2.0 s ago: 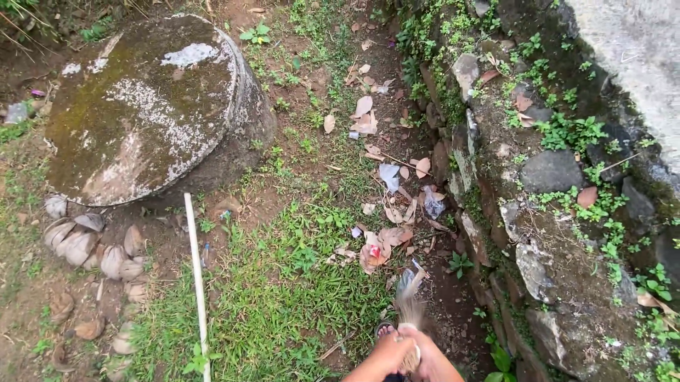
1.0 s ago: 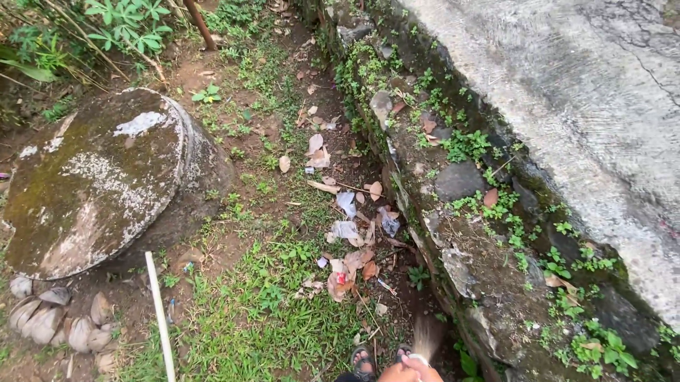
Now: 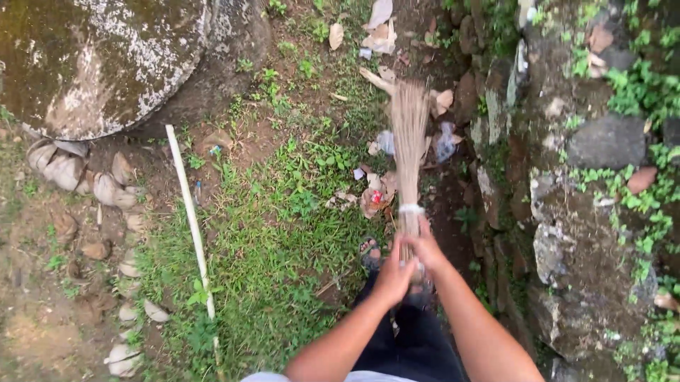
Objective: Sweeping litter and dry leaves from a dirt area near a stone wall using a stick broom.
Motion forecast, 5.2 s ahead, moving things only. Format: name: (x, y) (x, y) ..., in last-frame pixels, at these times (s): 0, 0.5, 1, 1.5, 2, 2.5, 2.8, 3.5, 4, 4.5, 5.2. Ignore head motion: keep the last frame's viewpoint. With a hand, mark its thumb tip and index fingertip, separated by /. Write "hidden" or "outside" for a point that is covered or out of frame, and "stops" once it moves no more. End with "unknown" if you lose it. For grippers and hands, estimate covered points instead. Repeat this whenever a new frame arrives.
stick broom: (409, 175) (378, 200) (398, 198) (427, 260) (436, 260) (429, 198) (406, 175) (405, 162) (402, 133) (368, 95) (360, 128)
pile of dry leaves and plastic litter: (398, 161) (398, 161) (398, 161) (398, 161) (398, 161) (398, 161) (398, 161) (398, 161) outside outside outside
left hand: (417, 266)/(398, 240) (408, 240)/(420, 241) (439, 261)/(441, 250) (467, 273)/(482, 275) (502, 291)/(514, 291) (479, 254)/(466, 241) (431, 213)/(426, 209) (392, 170)/(393, 181) (375, 186)/(368, 173) (356, 135)/(349, 132) (349, 165)/(342, 164)
right hand: (402, 239)/(413, 216) (394, 234)/(401, 214) (416, 247)/(422, 218) (450, 275)/(443, 268) (470, 285)/(462, 264) (457, 244)/(452, 218) (416, 211)/(419, 194) (391, 170)/(389, 172) (375, 175)/(392, 170) (353, 122)/(363, 119) (347, 157)/(355, 155)

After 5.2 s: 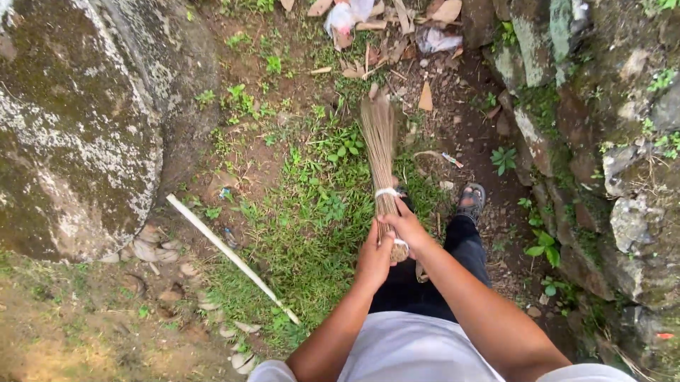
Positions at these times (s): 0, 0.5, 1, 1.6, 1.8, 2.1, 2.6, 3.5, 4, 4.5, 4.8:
stick broom: (384, 175) (443, 227) (429, 143) (425, 57) (420, 32) (397, 80) outside (392, 52) (440, 34) (475, 16) outside
pile of dry leaves and plastic litter: (377, 30) (377, 30) (377, 30) (377, 30) outside outside outside outside stops
left hand: (393, 240)/(379, 224) (423, 246)/(429, 247) (416, 224)/(401, 197) (422, 105)/(414, 100) (446, 131)/(421, 116) (446, 97)/(430, 96) (450, 61)/(438, 52) (451, 70)/(415, 68) (498, 80)/(464, 77) (517, 76)/(491, 67) (474, 19)/(477, 19)
right hand: (384, 223)/(387, 202) (422, 236)/(423, 234) (414, 201)/(422, 176) (419, 89)/(420, 79) (433, 108)/(439, 78) (428, 100)/(419, 87) (437, 67)/(441, 35) (438, 72)/(423, 59) (483, 75)/(474, 50) (504, 68)/(508, 35) (463, 23)/(461, 19)

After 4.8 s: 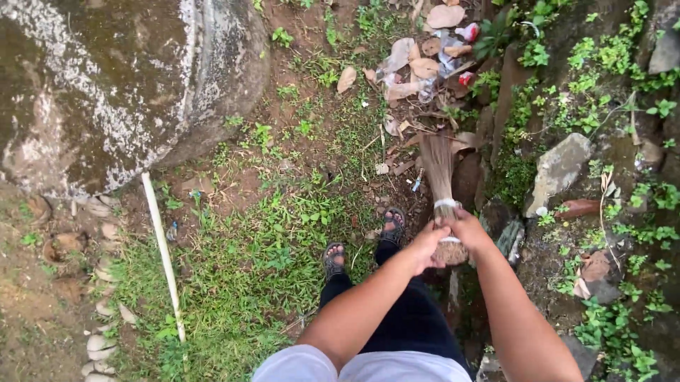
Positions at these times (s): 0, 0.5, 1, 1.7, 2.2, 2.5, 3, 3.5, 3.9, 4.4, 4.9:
stick broom: (443, 194) (391, 178) (405, 164) (433, 51) (438, 106) (410, 110) (425, 67) (391, 132) (402, 100) (411, 83) (408, 107)
pile of dry leaves and plastic litter: (427, 66) (427, 66) outside outside outside outside outside outside stops
left hand: (448, 229)/(451, 226) (418, 232)/(394, 218) (399, 223)/(386, 199) (404, 104)/(396, 84) (411, 144)/(411, 136) (382, 166)/(374, 139) (400, 105)/(399, 102) (379, 154)/(381, 156) (375, 143)/(371, 119) (386, 127)/(384, 117) (385, 125)/(390, 126)
right hand: (443, 220)/(445, 210) (407, 224)/(407, 194) (399, 208)/(407, 196) (401, 75)/(414, 77) (412, 118)/(421, 118) (380, 142)/(401, 137) (398, 96)/(411, 96) (371, 141)/(379, 145) (373, 130)/(389, 130) (387, 111)/(397, 112) (384, 113)/(392, 117)

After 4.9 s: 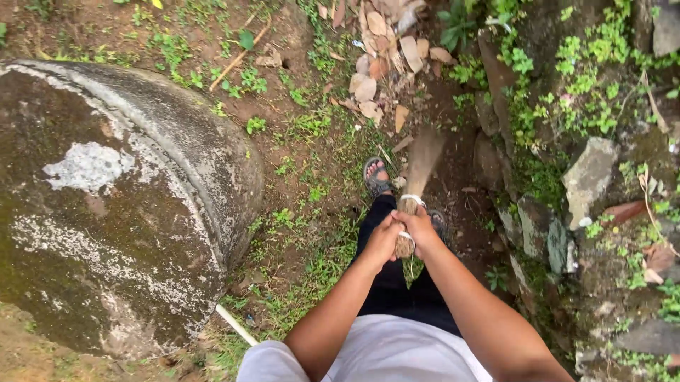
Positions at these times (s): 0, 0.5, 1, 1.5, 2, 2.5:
stick broom: (414, 193) (383, 183) (410, 81) (417, 111) (431, 133) (414, 118)
pile of dry leaves and plastic litter: (385, 51) (332, 24) outside outside stops
left hand: (401, 228)/(404, 215) (413, 253)/(391, 231) (437, 149)/(420, 135) (459, 142)/(458, 137) (478, 143)/(488, 140) (461, 133)/(452, 128)
right hand: (394, 212)/(402, 203) (396, 231)/(409, 197) (421, 140)/(433, 110) (437, 143)/(434, 127) (457, 150)/(448, 139) (441, 136)/(431, 119)

